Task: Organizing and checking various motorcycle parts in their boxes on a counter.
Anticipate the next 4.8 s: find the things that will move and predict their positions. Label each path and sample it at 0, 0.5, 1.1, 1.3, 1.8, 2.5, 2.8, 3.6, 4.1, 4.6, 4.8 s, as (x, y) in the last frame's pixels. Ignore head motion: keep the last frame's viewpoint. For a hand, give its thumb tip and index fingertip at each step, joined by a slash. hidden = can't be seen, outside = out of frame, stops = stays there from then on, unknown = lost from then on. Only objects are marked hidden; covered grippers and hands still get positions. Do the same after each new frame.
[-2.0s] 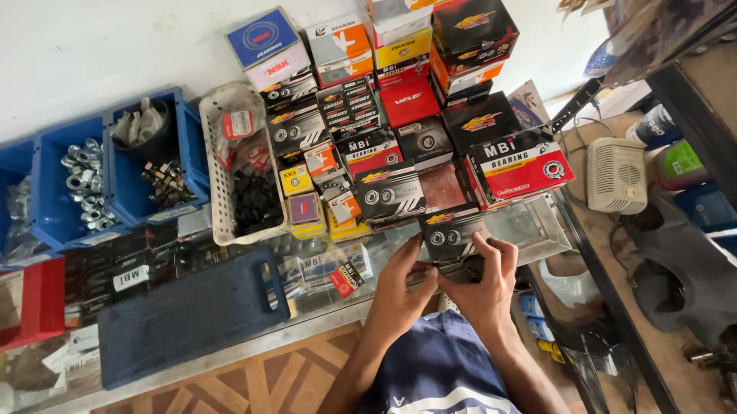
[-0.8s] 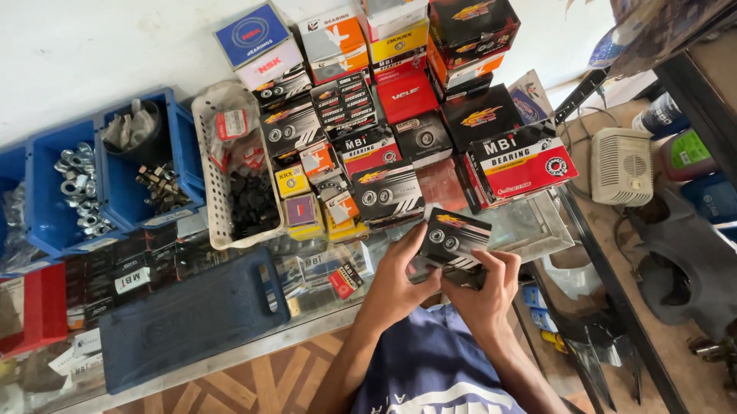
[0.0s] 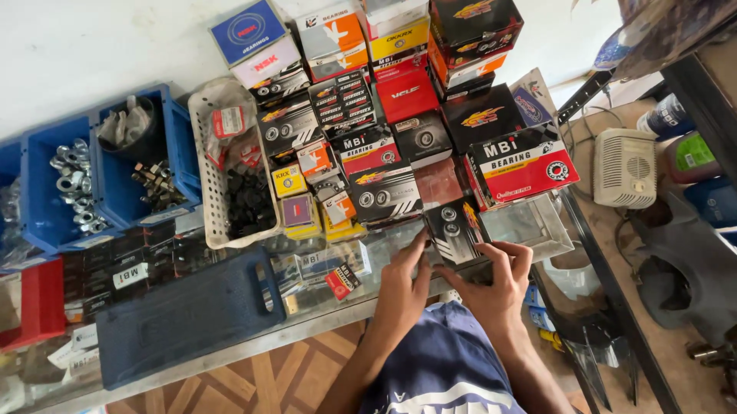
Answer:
black bearing carton with flame logo: (455, 232) (454, 219) (444, 205) (441, 201) (440, 196) (441, 195) (441, 193) (443, 197) (439, 193) stops
small red and black MBI bearing box: (342, 281) (342, 281) (345, 280) (346, 283) (357, 281) (377, 268) stops
dark wiping cloth: (476, 274) (473, 270) (458, 257) (455, 252) (455, 252) (425, 241) (427, 240) (455, 250) (429, 236) (428, 232) (422, 228)
left hand: (427, 265)/(428, 231) (433, 272)/(425, 239) (362, 291)/(335, 261) (359, 292)/(341, 262) (375, 284)/(349, 248) (395, 274)/(373, 231) stops
right hand: (442, 271)/(478, 246) (443, 255)/(472, 260) (445, 244)/(448, 238) (442, 237)/(444, 234) (433, 242)/(438, 222) (406, 241)/(419, 193) (409, 244)/(420, 195) (435, 239)/(444, 231) (422, 221)/(423, 214) (418, 214)/(424, 211) (419, 215)/(424, 207)

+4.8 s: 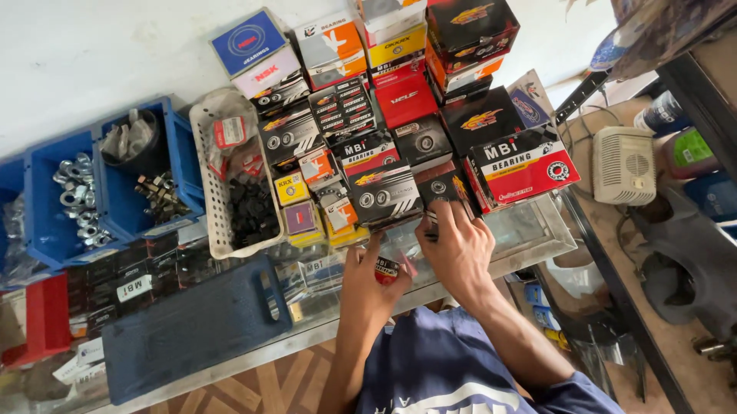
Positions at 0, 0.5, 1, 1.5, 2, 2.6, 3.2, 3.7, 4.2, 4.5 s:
small red and black MBI bearing box: (386, 270) (388, 269) (388, 268) (387, 266) (386, 264) (387, 262) (385, 263) (388, 267) (400, 271) (412, 262)
dark wiping cloth: (431, 229) (432, 225) (431, 221) hidden hidden hidden hidden hidden (435, 258) (444, 249)
left hand: (408, 273)/(381, 230) (405, 271)/(380, 230) (406, 264)/(383, 231) (405, 261)/(381, 231) (403, 261)/(378, 229) (406, 259)/(381, 228) (406, 260)/(380, 229) (410, 265)/(379, 235) (408, 259)/(399, 255) (413, 277)/(405, 247)
right hand: (427, 216)/(432, 208) (427, 215)/(431, 209) (430, 213)/(439, 205) (430, 226)/(421, 212) (438, 226)/(427, 201) (427, 233)/(424, 215) (441, 234)/(433, 205) (453, 236)/(442, 209) (426, 281)/(428, 243) (438, 266)/(439, 231)

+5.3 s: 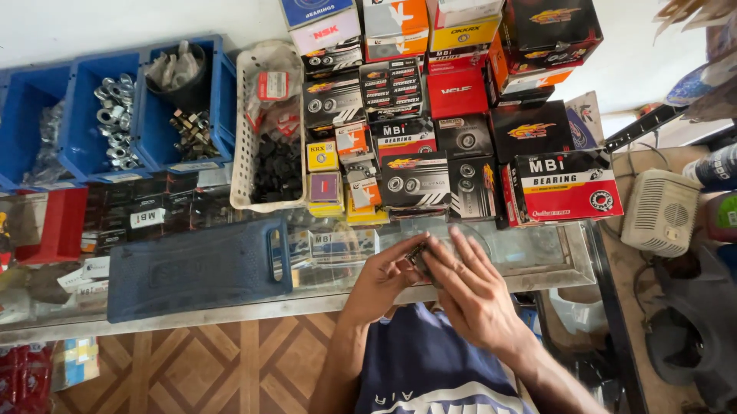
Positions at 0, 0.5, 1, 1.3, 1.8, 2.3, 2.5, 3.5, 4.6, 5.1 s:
small red and black MBI bearing box: (417, 259) (414, 264) (416, 252) (416, 256) (391, 278) (410, 271) (418, 270) (406, 269) (435, 255) (444, 254)
dark wiping cloth: (434, 260) (426, 250) (440, 263) (442, 265) (432, 279) (447, 275) (450, 278) (448, 275) (471, 281) (491, 278)
left hand: (422, 276)/(425, 237) (415, 280)/(420, 231) (426, 277)/(403, 236) (430, 278)/(402, 247) (408, 299)/(393, 254) (432, 300)/(420, 252) (432, 302)/(428, 253) (415, 295)/(415, 250) (440, 261)/(433, 239) (443, 256)/(437, 245)
right hand: (440, 291)/(425, 254) (438, 287)/(423, 252) (449, 282)/(439, 249) (452, 281)/(441, 255) (438, 290)/(422, 259) (446, 290)/(437, 257) (446, 293)/(443, 258) (437, 285)/(438, 258) (475, 296)/(470, 259) (486, 289)/(477, 257)

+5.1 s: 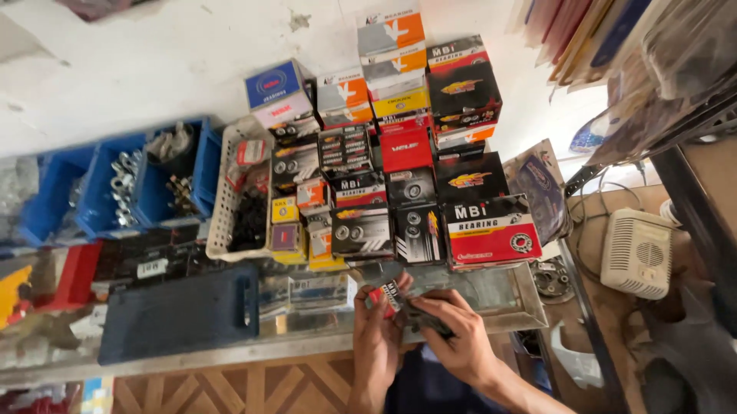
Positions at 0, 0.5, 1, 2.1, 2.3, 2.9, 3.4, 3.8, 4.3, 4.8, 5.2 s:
small red and black MBI bearing box: (386, 299) (388, 302) (377, 300) (397, 347) (411, 359) (480, 389) outside (442, 350) (396, 321) (393, 315) (420, 293)
dark wiping cloth: (431, 321) (414, 323) (388, 314) outside outside (493, 409) outside (459, 389) (403, 352) (390, 334) (437, 331)
left hand: (384, 301)/(381, 291) (385, 315)/(381, 281) (377, 322)/(379, 285) (375, 357)/(406, 317) (389, 366)/(421, 328) outside/(471, 374) outside/(479, 387) (438, 385)/(434, 332) (386, 345)/(383, 308) (385, 338)/(401, 292) (413, 312)/(423, 279)
right hand: (428, 332)/(414, 301) (407, 332)/(404, 297) (386, 327)/(377, 295) outside outside outside/(486, 377) outside/(486, 393) (446, 388)/(463, 357) (392, 361)/(413, 330) (386, 348)/(381, 322) (413, 360)/(405, 337)

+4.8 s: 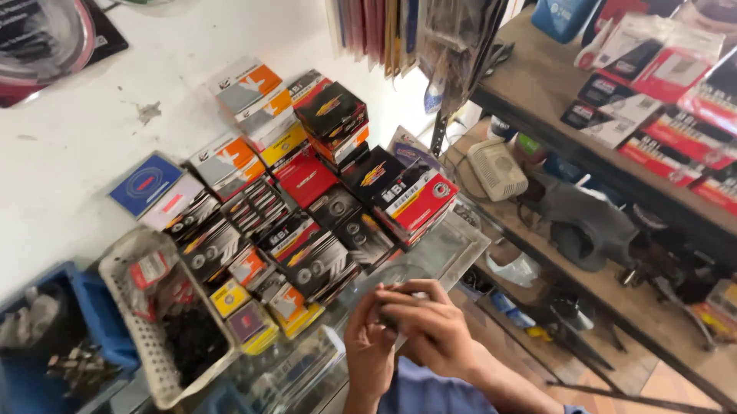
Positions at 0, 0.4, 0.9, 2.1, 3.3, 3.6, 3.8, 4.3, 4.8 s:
small red and black MBI bearing box: (385, 310) (390, 283) (429, 251) (324, 385) (330, 347) (332, 340) (335, 339) (328, 346) (300, 384)
dark wiping cloth: (398, 315) (430, 284) (465, 250) hidden hidden (345, 362) (347, 317) (374, 319) (348, 330)
left hand: (393, 332)/(377, 289) (396, 302)/(384, 272) (433, 285)/(408, 253) (349, 401)/(304, 374) (343, 364)/(316, 333) (349, 368)/(320, 329) (348, 360)/(317, 330) (347, 361)/(308, 346) (324, 391)/(275, 395)
right hand: (403, 330)/(385, 310) (432, 313)/(414, 300) (464, 268)/(454, 247) (356, 313)/(334, 315) (359, 377)/(314, 368) (364, 365)/(334, 365) (368, 335)/(351, 333) (356, 311)/(333, 308) (333, 325)/(305, 330)

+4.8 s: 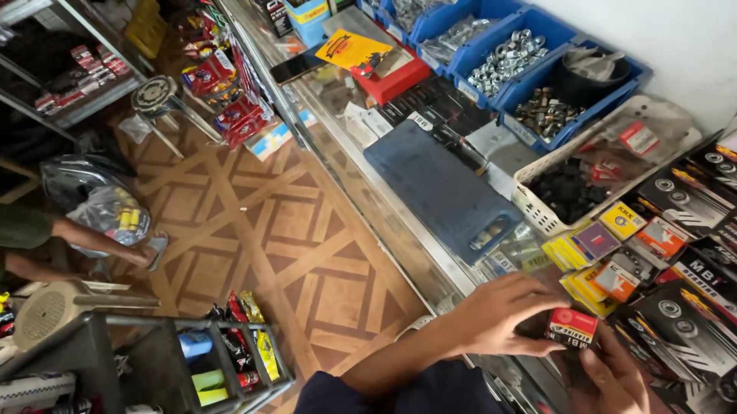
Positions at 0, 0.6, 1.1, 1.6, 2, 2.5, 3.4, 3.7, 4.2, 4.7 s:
small red and black MBI bearing box: (571, 329) (594, 340) (605, 342) (638, 348) (636, 348) (625, 355) (639, 399) (624, 392) (656, 388) outside
dark wiping cloth: (576, 370) (582, 373) (599, 369) (607, 381) (654, 388) (664, 373) outside outside outside outside
left hand: (555, 350)/(566, 303) (571, 355)/(592, 313) (580, 352)/(608, 315) (614, 370)/(649, 330) (617, 369)/(652, 332) (602, 380)/(639, 347) outside/(646, 379) outside/(635, 374) (630, 411)/(670, 367) outside
right hand: (587, 355)/(577, 317) (601, 363)/(595, 334) (603, 367)/(603, 339) (636, 365)/(624, 328) (667, 387)/(673, 359) outside/(626, 375) outside/(666, 383) outside/(659, 378) outside outside

